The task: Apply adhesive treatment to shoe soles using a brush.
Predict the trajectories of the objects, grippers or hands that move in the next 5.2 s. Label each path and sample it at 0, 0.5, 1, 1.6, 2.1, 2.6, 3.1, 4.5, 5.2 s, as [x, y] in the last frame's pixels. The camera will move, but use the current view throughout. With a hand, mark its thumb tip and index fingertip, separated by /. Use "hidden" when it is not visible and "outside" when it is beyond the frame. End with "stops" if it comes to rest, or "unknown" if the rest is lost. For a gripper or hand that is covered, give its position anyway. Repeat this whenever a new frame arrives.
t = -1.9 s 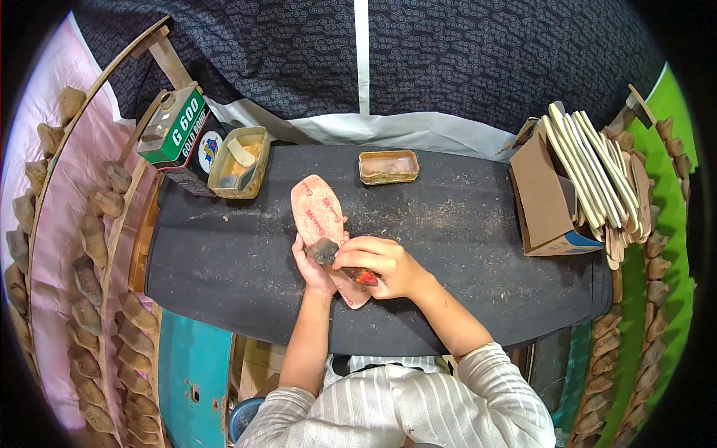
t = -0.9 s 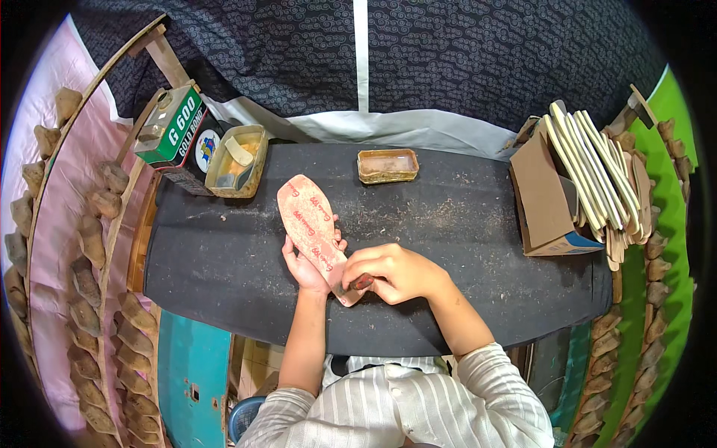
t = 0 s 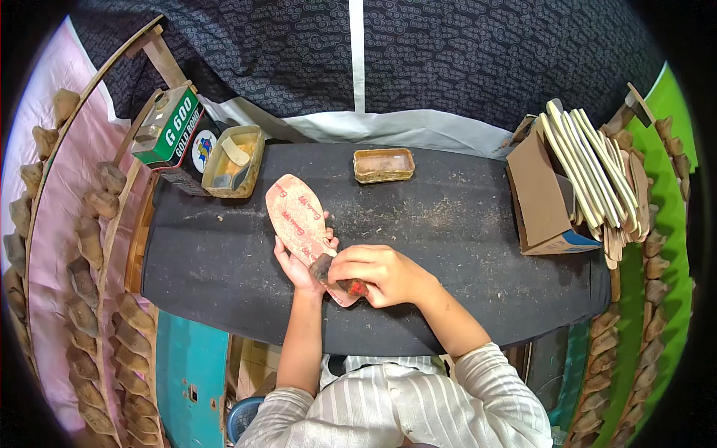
red-handled glue brush: [338, 279] [378, 269] [410, 187] [384, 161] [369, 233] [357, 287] [355, 294] [378, 296] [382, 291]
left hand: [275, 234]/[307, 207] [262, 235]/[289, 204] [273, 233]/[299, 205] [283, 228]/[312, 204] [280, 231]/[310, 207] [273, 233]/[302, 208] stops
right hand: [360, 282]/[340, 279] [387, 270]/[376, 264] [417, 189]/[411, 183] [386, 158]/[379, 150] [389, 244]/[369, 228] [367, 299]/[350, 285] [368, 305]/[353, 296] [393, 305]/[374, 297] [398, 300]/[381, 288]

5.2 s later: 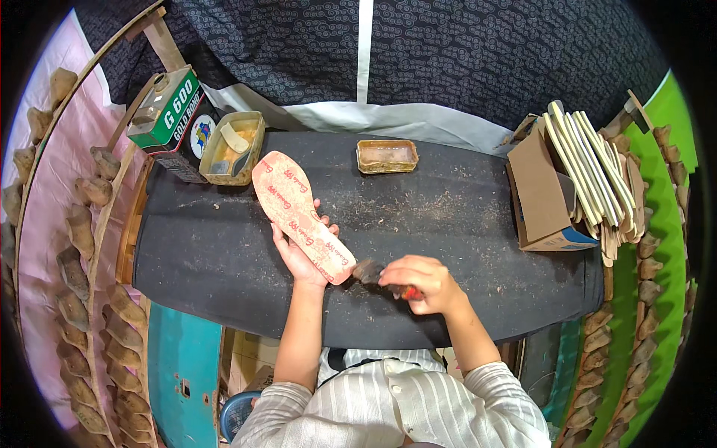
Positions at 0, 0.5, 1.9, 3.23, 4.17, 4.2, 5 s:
pink sole with red lettering: [299, 217] [320, 216] [318, 216] [300, 215] [308, 216] stops
red-handled glue brush: [387, 282] [368, 263] [380, 254] [383, 278] [378, 279] [376, 282] [373, 295]
left hand: [271, 224]/[303, 197] [290, 217]/[326, 197] [289, 219]/[330, 201] [271, 220]/[309, 198] [281, 219]/[316, 200] stops
right hand: [402, 291]/[386, 279] [378, 278]/[368, 263] [399, 271]/[379, 255] [401, 286]/[380, 276] [398, 288]/[378, 278] [393, 291]/[375, 282] [394, 298]/[374, 290]

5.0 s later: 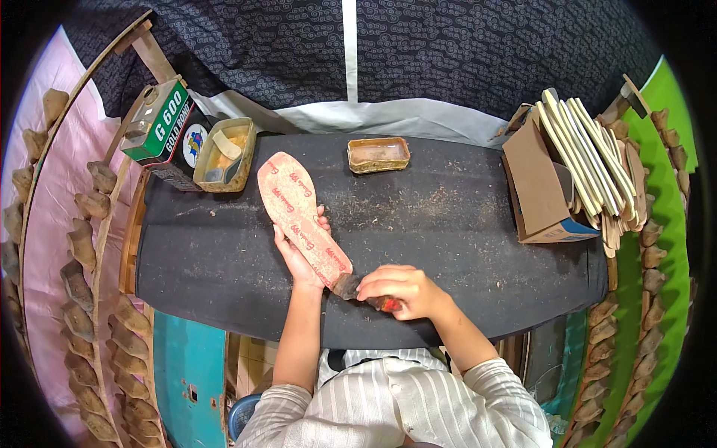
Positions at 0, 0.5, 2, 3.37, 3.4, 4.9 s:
pink sole with red lettering: [300, 222] [303, 220] [339, 221] [331, 220] [331, 221] [349, 231]
red-handled glue brush: [367, 296] [376, 259] [396, 153] [406, 154] [406, 154] [410, 160]
left hand: [271, 225]/[305, 203] [273, 224]/[310, 202] [307, 221]/[346, 207] [300, 222]/[340, 207] [300, 222]/[340, 207] [344, 259]/[335, 235]
right hand: [389, 298]/[368, 291] [389, 274]/[372, 260] [407, 156]/[397, 144] [410, 160]/[416, 149] [411, 160]/[417, 150] [361, 218]/[356, 205]

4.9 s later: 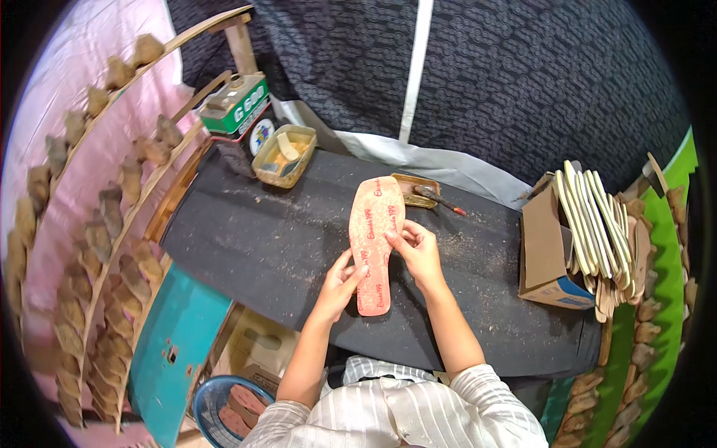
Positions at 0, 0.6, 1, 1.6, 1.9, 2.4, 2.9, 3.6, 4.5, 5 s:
pink sole with red lettering: [373, 243] [328, 403] outside outside outside [235, 444] [260, 430] [253, 443] [253, 443] hidden
left hand: [363, 265]/[360, 245] [337, 386]/[323, 372] outside/[297, 440] outside outside [242, 443]/[231, 442] [266, 433]/[251, 427] [253, 438]/[243, 433] [261, 432]/[257, 431] [425, 366]/[420, 365]
right hand: [386, 234]/[385, 224] [331, 355]/[324, 345] [292, 436]/[280, 425] outside/[254, 444] [260, 447]/[239, 432] [269, 421]/[249, 411] [287, 410]/[270, 403] [266, 410]/[263, 407] [311, 435]/[313, 436] [503, 368]/[510, 368]

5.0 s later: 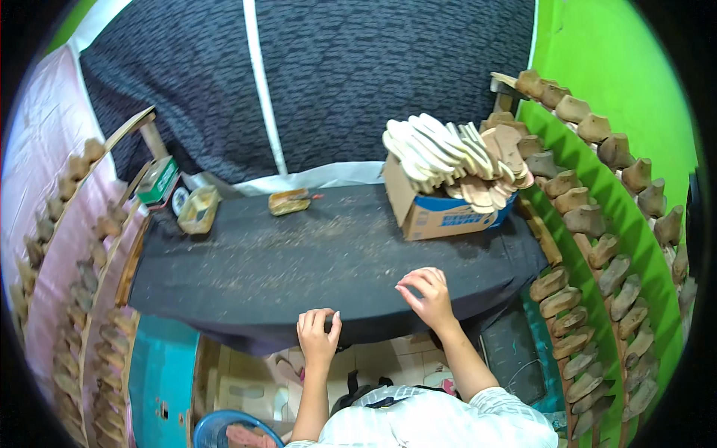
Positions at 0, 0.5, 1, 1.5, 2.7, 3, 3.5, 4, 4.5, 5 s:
red-handled glue brush: [305, 198] [305, 198] [305, 198] [305, 198] [305, 198] [305, 198] [305, 198] [292, 193] [288, 185] [257, 208]
plain brown sole: hidden [447, 128] [443, 125] [452, 123] [263, 262] [272, 254] [270, 250] stops
left hand: [336, 316]/[331, 315] [371, 246]/[368, 241] [376, 232]/[374, 228] [366, 254]/[364, 249] [240, 255]/[263, 249] [241, 249]/[265, 241] [245, 243]/[274, 236] [241, 246]/[268, 237] stops
right hand: [401, 288]/[405, 284] [470, 156]/[469, 141] [464, 149]/[463, 139] [473, 141]/[473, 130] [288, 272]/[286, 251] [287, 268]/[293, 242] [320, 214]/[335, 203] [294, 194]/[296, 186] [294, 192]/[296, 185] [262, 230]/[263, 212]

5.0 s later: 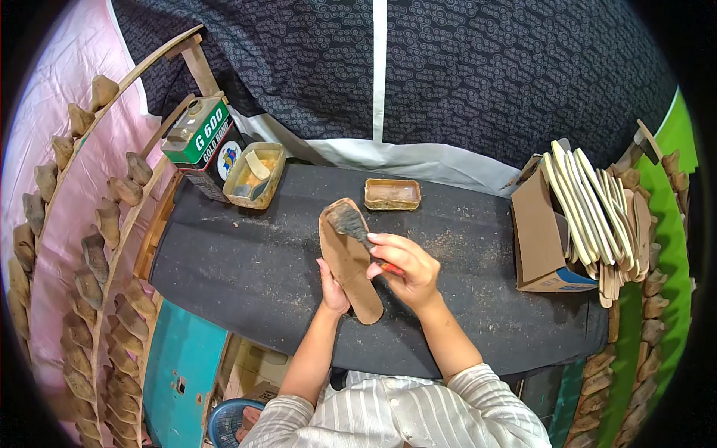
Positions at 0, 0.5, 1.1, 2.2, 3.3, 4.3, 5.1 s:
red-handled glue brush: [367, 243] [364, 247] [380, 229] [369, 245] [379, 239] [391, 246] [404, 190]
plain brown sole: [350, 262] [348, 264] [345, 263] [344, 265] [338, 265] [333, 264] [330, 262]
left hand: [311, 260]/[351, 242] [313, 263]/[350, 242] [308, 264]/[356, 247] [303, 266]/[343, 243] [296, 267]/[345, 247] stops
right hand: [364, 270]/[374, 247] [360, 275]/[367, 255] [379, 252]/[383, 236] [368, 272]/[373, 256] [382, 260]/[386, 248] [399, 259]/[397, 249] [413, 194]/[413, 186]

